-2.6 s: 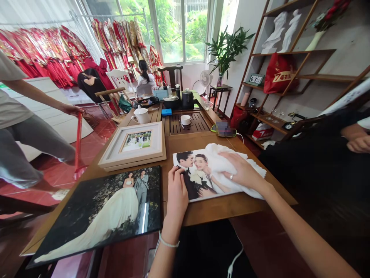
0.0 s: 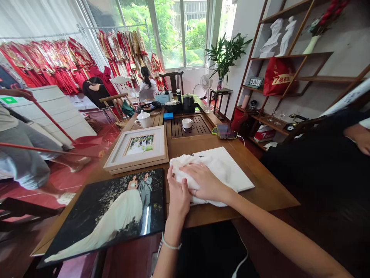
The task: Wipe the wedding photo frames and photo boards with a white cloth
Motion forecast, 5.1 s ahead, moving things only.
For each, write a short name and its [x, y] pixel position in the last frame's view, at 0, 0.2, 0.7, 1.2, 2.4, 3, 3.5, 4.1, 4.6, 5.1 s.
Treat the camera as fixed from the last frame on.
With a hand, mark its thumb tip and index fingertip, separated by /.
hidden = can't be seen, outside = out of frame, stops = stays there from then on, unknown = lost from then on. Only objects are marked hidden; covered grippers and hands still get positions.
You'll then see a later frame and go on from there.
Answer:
white cloth: [202, 178] [210, 185] [242, 175] [225, 153] [216, 164] [228, 164] [217, 177] [214, 157] [223, 183] [204, 158]
right hand: [187, 189]/[179, 170] [192, 204]/[184, 178] [227, 178]/[224, 158] [209, 159]/[207, 144] [203, 171]/[197, 157] [216, 169]/[211, 153] [206, 190]/[198, 172] [201, 162]/[197, 149] [214, 199]/[202, 178] [193, 168]/[185, 153]

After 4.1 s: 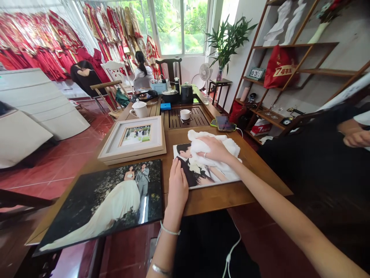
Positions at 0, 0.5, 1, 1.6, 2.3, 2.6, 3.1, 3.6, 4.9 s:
white cloth: [213, 149] [221, 174] [202, 150] [195, 166] [226, 173] [236, 160] [221, 145] [237, 170] [220, 152]
left hand: [182, 169]/[183, 159] [182, 169]/[183, 160] [181, 168]/[180, 158] [179, 167]/[172, 157] [186, 167]/[177, 158] [190, 170]/[182, 157] [188, 169]/[181, 157] [185, 169]/[180, 157] [184, 169]/[181, 157]
right hand: [199, 154]/[195, 140] [212, 190]/[200, 169] [190, 159]/[183, 144] [184, 179]/[175, 160] [209, 183]/[206, 160] [220, 166]/[220, 145] [207, 151]/[205, 135] [225, 182]/[219, 160] [208, 160]/[204, 142]

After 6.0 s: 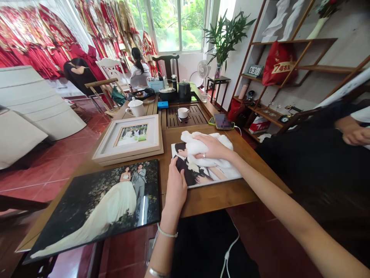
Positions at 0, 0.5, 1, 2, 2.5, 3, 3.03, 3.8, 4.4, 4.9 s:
white cloth: [207, 148] [199, 161] [200, 158] [213, 176] [231, 152] [228, 149] [228, 149] [222, 144] [232, 162] [215, 150]
right hand: [195, 158]/[190, 140] [190, 174]/[182, 156] [186, 167]/[182, 149] [198, 186]/[192, 163] [221, 154]/[218, 136] [215, 153]/[213, 136] [215, 155]/[213, 138] [210, 149]/[208, 133] [220, 169]/[213, 150] [203, 157]/[198, 140]

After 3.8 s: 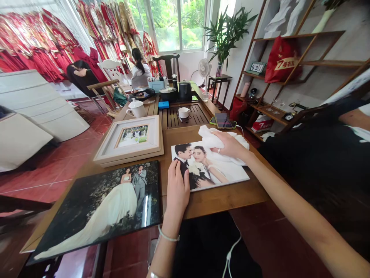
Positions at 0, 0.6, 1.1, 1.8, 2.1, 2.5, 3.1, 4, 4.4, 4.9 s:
white cloth: [223, 144] [234, 163] [216, 151] [219, 150] [210, 158] [221, 173] [202, 157] [190, 156] [200, 175] [240, 171]
left hand: [186, 171]/[182, 160] [185, 171]/[182, 161] [184, 170]/[181, 161] [183, 171]/[182, 161] [183, 170]/[182, 161] [182, 171]/[182, 161] [183, 171]/[183, 161] [176, 169]/[170, 159] [177, 171]/[171, 160] [188, 169]/[184, 159]
right hand: [211, 150]/[209, 133] [222, 169]/[214, 150] [204, 158]/[199, 140] [206, 157]/[201, 139] [197, 170]/[192, 150] [208, 185]/[200, 161] [189, 168]/[183, 149] [178, 168]/[171, 149] [183, 182]/[179, 161] [227, 180]/[219, 157]

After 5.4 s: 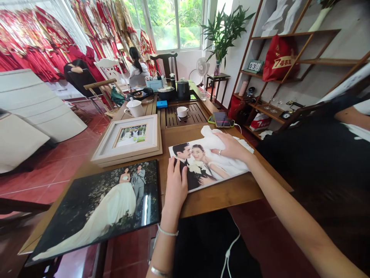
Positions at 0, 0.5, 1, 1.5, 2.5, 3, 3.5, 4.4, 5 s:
white cloth: [225, 144] [232, 157] [229, 153] [218, 163] [213, 165] [224, 150] [208, 153] [204, 149] [199, 156]
right hand: [211, 150]/[210, 134] [221, 162]/[217, 144] [217, 157]/[214, 140] [208, 174]/[198, 154] [203, 180]/[194, 159] [213, 157]/[209, 138] [198, 164]/[191, 144] [190, 162]/[187, 141] [188, 168]/[182, 149]

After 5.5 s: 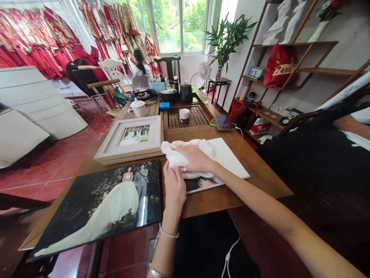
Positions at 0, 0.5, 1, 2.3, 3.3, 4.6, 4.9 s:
white cloth: [188, 158] [207, 179] [237, 163] [243, 182] [227, 171] [216, 155] [204, 151]
left hand: [176, 166]/[175, 159] [173, 166]/[177, 160] [188, 169]/[182, 159] [180, 169]/[179, 161] stops
right hand: [177, 171]/[171, 149] [187, 192]/[184, 165] [223, 169]/[221, 147] [229, 193]/[225, 163] [217, 185]/[208, 159] [206, 166]/[199, 144] [194, 161]/[188, 140]

